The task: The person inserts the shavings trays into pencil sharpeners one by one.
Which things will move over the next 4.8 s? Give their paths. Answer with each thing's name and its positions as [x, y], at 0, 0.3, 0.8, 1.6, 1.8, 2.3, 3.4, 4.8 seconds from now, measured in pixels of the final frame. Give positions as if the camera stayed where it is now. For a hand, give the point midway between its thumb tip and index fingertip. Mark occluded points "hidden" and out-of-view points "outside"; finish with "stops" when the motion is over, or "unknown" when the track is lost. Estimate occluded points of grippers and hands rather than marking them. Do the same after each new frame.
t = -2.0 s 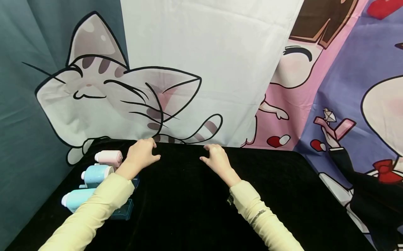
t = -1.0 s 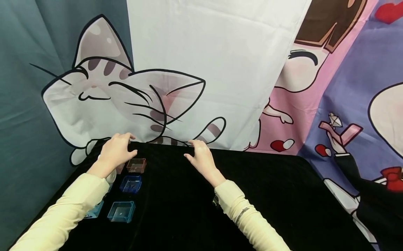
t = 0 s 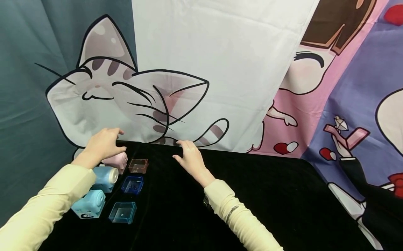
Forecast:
left hand: [122, 141] [121, 146] [118, 152] [118, 162] stops
right hand: [174, 150] [169, 150] [159, 152] [144, 163] [142, 164] [140, 166] [134, 166] [132, 167]

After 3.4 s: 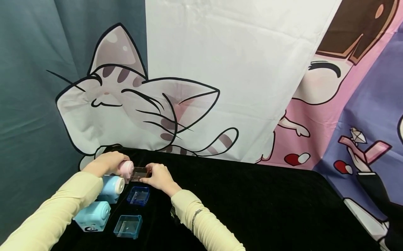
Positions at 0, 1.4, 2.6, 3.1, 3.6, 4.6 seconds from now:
right hand: [141, 175] [139, 175] [133, 177] stops

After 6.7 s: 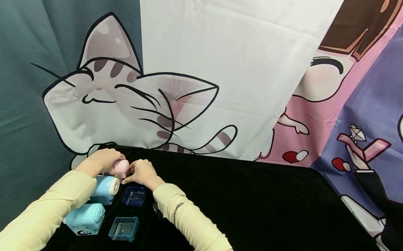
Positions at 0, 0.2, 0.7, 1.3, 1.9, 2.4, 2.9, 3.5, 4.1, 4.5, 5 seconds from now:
left hand: [119, 171] [119, 171] [119, 171] [120, 171] [122, 170] [124, 166] [123, 162] [119, 164] [117, 168] [115, 174] [113, 181]
right hand: [122, 178] [122, 178] [122, 179] [121, 178] [122, 175] [127, 172] [130, 169] [127, 169] [128, 171] [129, 174] [131, 180]

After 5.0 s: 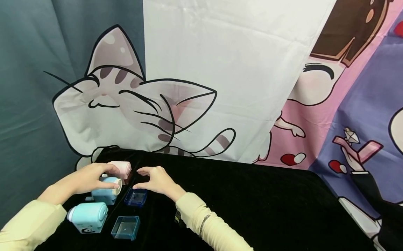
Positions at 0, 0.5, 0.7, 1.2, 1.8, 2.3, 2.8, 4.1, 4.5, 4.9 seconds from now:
left hand: [116, 180] [112, 185] [113, 185] [112, 189] stops
right hand: [133, 180] [136, 186] [137, 188] [137, 192] [136, 199] [136, 200] [137, 200] [136, 198] [134, 197] [133, 196]

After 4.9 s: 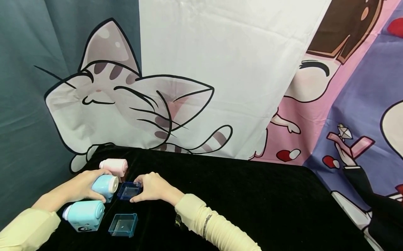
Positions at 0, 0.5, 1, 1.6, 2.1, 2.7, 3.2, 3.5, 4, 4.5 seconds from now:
right hand: [130, 194] [129, 194] [128, 194] [124, 194] [122, 194] [119, 195] stops

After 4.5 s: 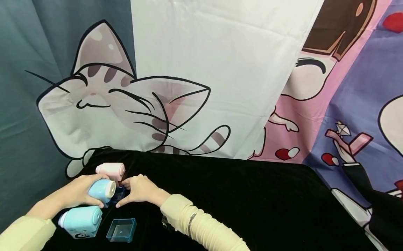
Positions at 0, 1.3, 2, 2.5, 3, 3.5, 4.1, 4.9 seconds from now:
right hand: [116, 196] [109, 199] [109, 200] [107, 199] [106, 199] [107, 199] [106, 198] [108, 196]

